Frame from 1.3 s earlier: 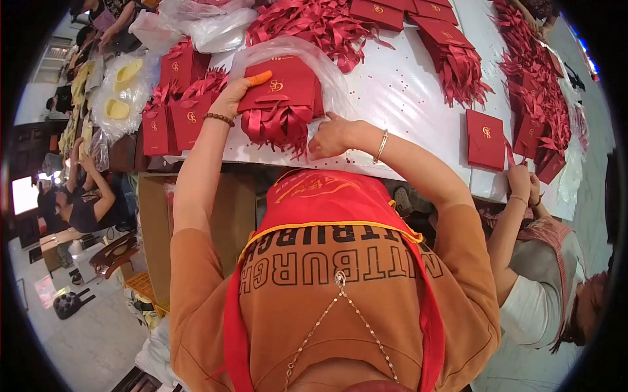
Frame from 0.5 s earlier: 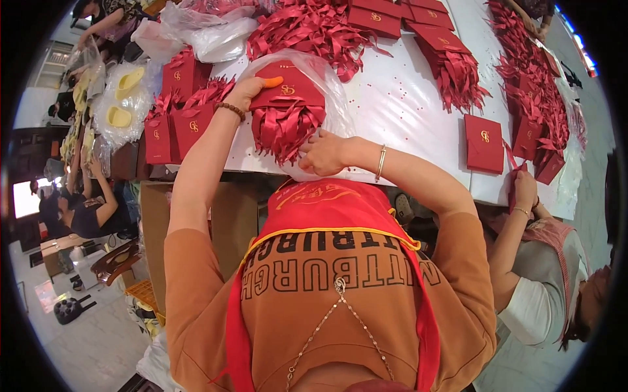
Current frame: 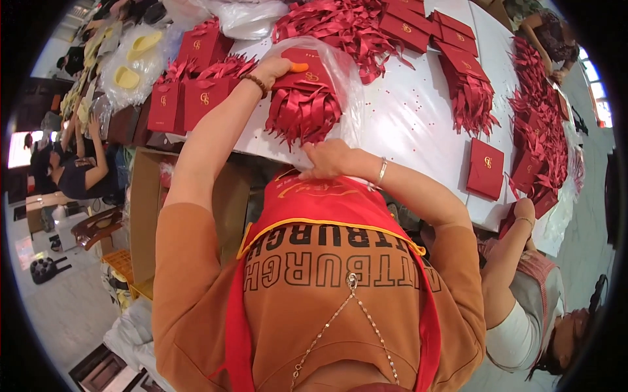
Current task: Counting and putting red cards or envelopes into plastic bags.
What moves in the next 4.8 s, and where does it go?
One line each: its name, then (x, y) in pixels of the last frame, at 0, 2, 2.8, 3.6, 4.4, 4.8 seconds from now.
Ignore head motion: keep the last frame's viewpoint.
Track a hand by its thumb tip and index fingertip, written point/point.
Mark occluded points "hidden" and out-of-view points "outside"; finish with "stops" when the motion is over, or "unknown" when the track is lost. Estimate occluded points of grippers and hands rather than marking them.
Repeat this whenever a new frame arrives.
stack of red gift bags with ribbons: (304, 91) (308, 90) (303, 102) (317, 99) (314, 109) (305, 112)
clear plastic bag: (329, 93) (310, 128) (310, 128) (310, 128) (317, 100) (312, 102)
left hand: (307, 65)/(308, 49) (301, 73)/(297, 68) (296, 76)/(303, 78) (317, 80)/(309, 64) (325, 104)/(328, 79) (314, 99)/(322, 81)
right hand: (309, 171)/(309, 155) (324, 69)/(320, 71) (324, 72)/(317, 74) (332, 70)/(326, 75) (330, 60)/(328, 51) (304, 99)/(320, 78)

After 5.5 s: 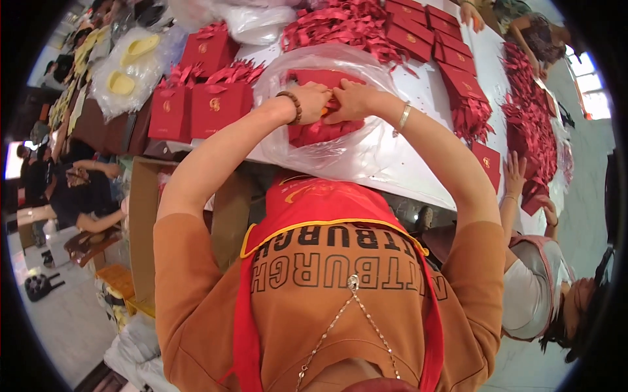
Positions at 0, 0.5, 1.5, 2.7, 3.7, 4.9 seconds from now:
stack of red gift bags with ribbons: (324, 110) (323, 116) (349, 85) stops
stack of red gift bags with ribbons: (466, 96) (466, 96) (466, 96) (446, 98) (437, 129) (432, 132)
left hand: (321, 110)/(325, 98) (319, 109)/(324, 97) (397, 130)/(404, 115) (440, 103)/(435, 107) (426, 124)/(430, 101) (412, 129)/(427, 113)
right hand: (324, 124)/(335, 95) (323, 122)/(322, 108) (493, 86)/(492, 86) (457, 97)/(461, 100) (449, 129)/(475, 108) (421, 155)/(470, 128)

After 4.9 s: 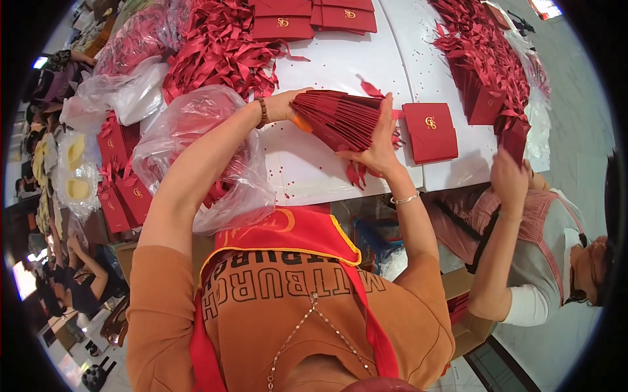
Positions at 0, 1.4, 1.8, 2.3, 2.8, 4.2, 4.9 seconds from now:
stack of red gift bags with ribbons: (341, 122) (334, 123) (336, 133) (345, 111) (344, 118) (376, 24) (204, 54)
left hand: (313, 133)/(331, 101) (317, 119)/(337, 86) (318, 121)/(332, 98) (315, 57)/(314, 45) (317, 52)/(338, 71) (350, 5)/outside unknown
right hand: (341, 153)/(387, 98) (347, 114)/(383, 75) (325, 112)/(356, 58) (351, 116)/(357, 76) (349, 123)/(364, 91) (391, 6)/outside (172, 4)/outside

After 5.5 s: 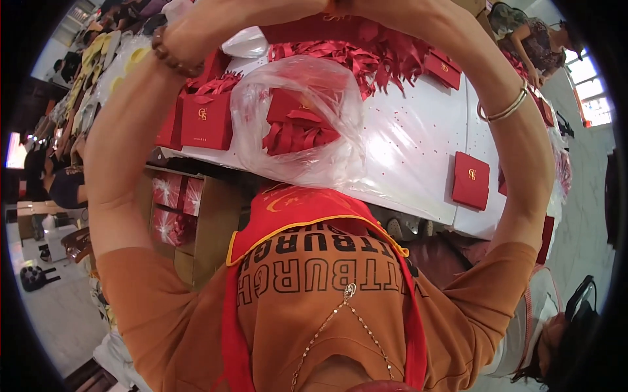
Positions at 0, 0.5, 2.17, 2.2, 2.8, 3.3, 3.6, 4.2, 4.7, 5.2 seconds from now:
clear plastic bag: (298, 122) (298, 122) (315, 105) (315, 106) (314, 101) (319, 99) (313, 114) (330, 127) (319, 130) (321, 124)
stack of red gift bags with ribbons: (339, 27) (314, 40) (305, 94) (303, 93) (308, 75) (310, 78) (315, 59) (310, 79) (308, 81) (304, 96)
left hand: outside (283, 33)/outside (284, 78)/(298, 68) (281, 77)/(295, 69) (287, 66)/(298, 70) (289, 67)/(301, 72) (292, 52)/(306, 56) (292, 66)/(301, 67) (283, 67)/(293, 69) (283, 81)/(290, 87)
right hand: outside (317, 21)/outside (368, 78)/(342, 39) (373, 81)/(343, 39) (356, 68)/(341, 14) (352, 90)/(342, 81) (328, 155)/(327, 135) (336, 133)/(355, 140) (332, 129)/(344, 115) (336, 133)/(343, 122)

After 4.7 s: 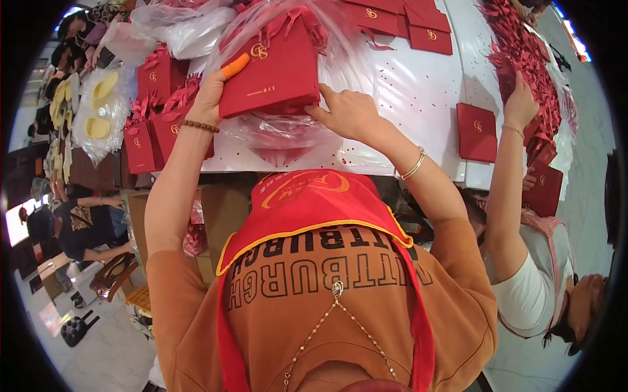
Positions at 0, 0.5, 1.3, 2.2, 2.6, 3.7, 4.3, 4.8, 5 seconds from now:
clear plastic bag: (299, 113) (300, 106) (292, 116) (292, 116) (292, 116) (296, 96) (271, 100) (280, 94) (280, 94)
stack of red gift bags with ribbons: (272, 65) (273, 80) (273, 79) (276, 80) (273, 88) (283, 81) (282, 82) (274, 84) (270, 91)
left hand: (239, 59)/(252, 56) (245, 72)/(255, 75) (261, 69)/(262, 67) (265, 72)/(268, 75) (262, 79)/(266, 80) (261, 79)/(250, 80) (264, 80)/(246, 75) (262, 77)/(256, 79) (248, 86)/(256, 86)
right hand: (311, 110)/(323, 90) (317, 112)/(324, 97) (297, 128)/(302, 112) (291, 67)/(284, 74) (293, 65)/(286, 69) (285, 28)/(286, 19) (272, 29)/(292, 15) (269, 119)/(254, 71) (272, 118)/(251, 73)

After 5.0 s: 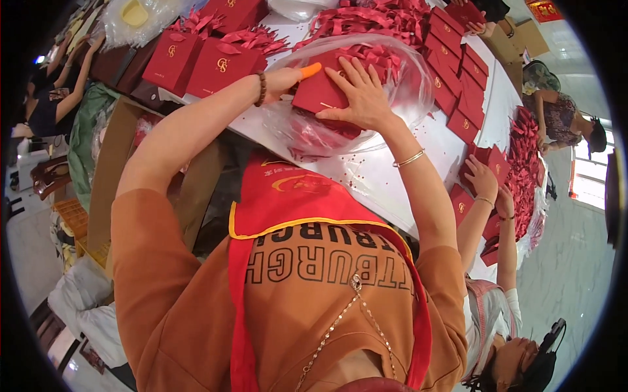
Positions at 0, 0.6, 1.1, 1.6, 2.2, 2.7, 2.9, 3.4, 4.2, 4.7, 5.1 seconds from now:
clear plastic bag: (345, 103) (328, 112) (332, 108) (332, 108) (327, 102) stops
left hand: (321, 74)/(319, 77) (337, 82)/(340, 79) (332, 66)/(320, 73) (323, 62)/(316, 71) (324, 59)/(314, 69) (320, 58)/(308, 66) (317, 59)/(305, 60) (318, 59)/(309, 57) (321, 55)/(317, 57) (315, 66)/(320, 68) (317, 70)/(316, 69)
right hand: (323, 114)/(332, 67) (319, 118)/(329, 69) (321, 118)/(334, 70) (338, 126)/(384, 84) (329, 131)/(376, 94) (325, 139)/(366, 105) (321, 139)/(362, 108) (322, 137)/(357, 109) (324, 142)/(340, 122) (324, 141)/(343, 132) (334, 142)/(356, 121)

